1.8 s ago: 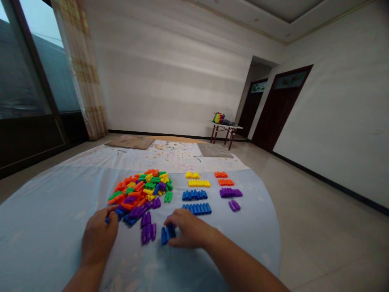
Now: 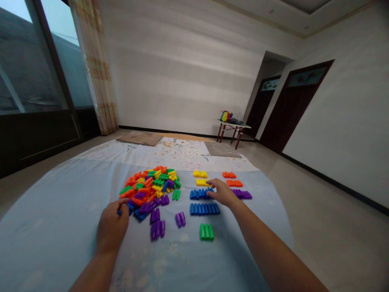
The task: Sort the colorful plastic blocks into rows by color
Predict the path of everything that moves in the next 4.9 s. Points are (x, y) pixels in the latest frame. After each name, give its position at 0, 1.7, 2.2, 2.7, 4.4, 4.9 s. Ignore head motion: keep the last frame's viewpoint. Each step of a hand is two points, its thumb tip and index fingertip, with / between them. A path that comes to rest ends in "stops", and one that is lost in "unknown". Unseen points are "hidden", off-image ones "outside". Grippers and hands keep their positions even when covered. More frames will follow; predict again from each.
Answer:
purple three-peg block: (158, 230) (243, 204) (245, 205) (242, 206) (246, 209) (246, 209)
purple two-peg block: (181, 219) (181, 219) (181, 219) (181, 219) (214, 189) (249, 190)
right hand: (208, 194)/(205, 185) (236, 199)/(238, 192) (251, 204)/(248, 202) (250, 206)/(248, 205) (213, 196)/(213, 188) (247, 192)/(247, 190)

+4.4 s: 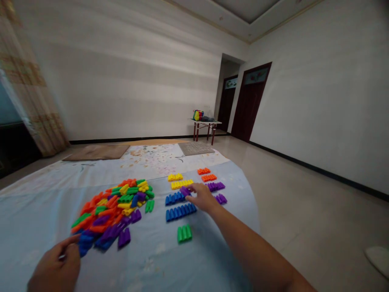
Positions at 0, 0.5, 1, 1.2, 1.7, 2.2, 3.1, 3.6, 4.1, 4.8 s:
purple two-peg block: (185, 191) (220, 182) (219, 188) stops
purple two-peg block: (124, 238) (124, 238) (124, 238) (124, 238) (118, 238) (126, 248) (140, 246) (147, 245) stops
blue plastic block: (104, 243) (104, 243) (104, 243) (104, 243) (104, 243) (104, 243) (120, 238) (134, 208) (133, 244) (129, 270)
blue plastic block: hidden hidden hidden hidden hidden (83, 245) (98, 264) (106, 257) stops
right hand: (187, 198)/(186, 190) (220, 185)/(221, 182) (222, 182)/(218, 180) (202, 186)/(198, 184) (111, 249)/(107, 235) (128, 259)/(116, 252) (120, 247)/(114, 240) (128, 222)/(122, 222) (135, 250)/(127, 244) (134, 277)/(126, 268)

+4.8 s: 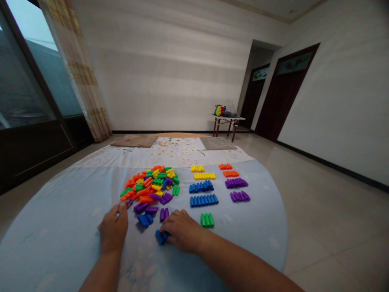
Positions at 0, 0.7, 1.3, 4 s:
purple two-peg block: (174, 221) (174, 221) (174, 221) (243, 192)
blue plastic block: (162, 236) (179, 211) (197, 199) (196, 198)
right hand: (166, 242)/(159, 234) (182, 221)/(177, 209) (199, 205)/(194, 194) (247, 197)/(237, 188)

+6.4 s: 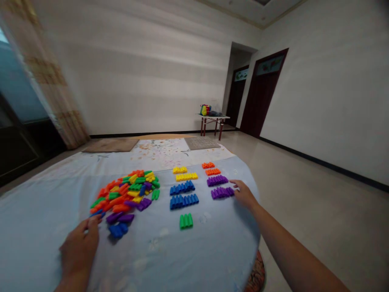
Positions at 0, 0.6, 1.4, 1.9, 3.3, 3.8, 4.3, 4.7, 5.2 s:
purple plastic block: (144, 204) (144, 204) (151, 225) (148, 221) (225, 187) (228, 188) (227, 190) hidden hidden
purple single-peg block: hidden (132, 207) (137, 223) (146, 217) stops
left hand: (96, 220)/(99, 220) (101, 220)/(108, 219) stops
right hand: (236, 192)/(228, 182) (160, 214)/(151, 209) (146, 240)/(143, 221) (144, 241)/(142, 224) (229, 190)/(221, 181) (234, 192)/(224, 184) (233, 189)/(223, 182) (171, 214)/(162, 209) (128, 223)/(125, 218)

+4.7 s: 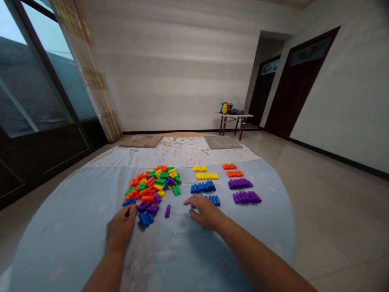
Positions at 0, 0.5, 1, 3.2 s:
purple plastic block: (153, 209) (152, 208) (165, 206) (252, 193)
right hand: (192, 211)/(184, 205) (153, 213)/(151, 208) (162, 211)/(163, 203) (249, 186)/(245, 184)

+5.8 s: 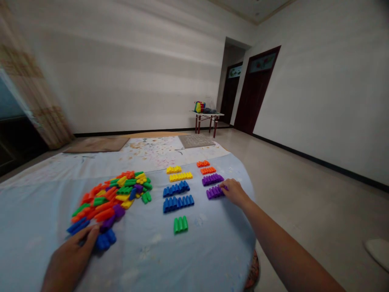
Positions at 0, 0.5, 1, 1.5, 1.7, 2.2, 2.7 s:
purple single-peg block: (222, 188) (235, 191) stops
bunch of mostly orange blocks: (102, 213) (102, 213) (106, 208) (119, 217) (123, 222) (128, 226) (119, 226)
right hand: (224, 188)/(221, 188) (153, 232)/(147, 233) (145, 253)/(136, 256) (143, 263)/(133, 265) (139, 270)/(130, 271) (147, 261)/(136, 264) (149, 247)/(139, 249)

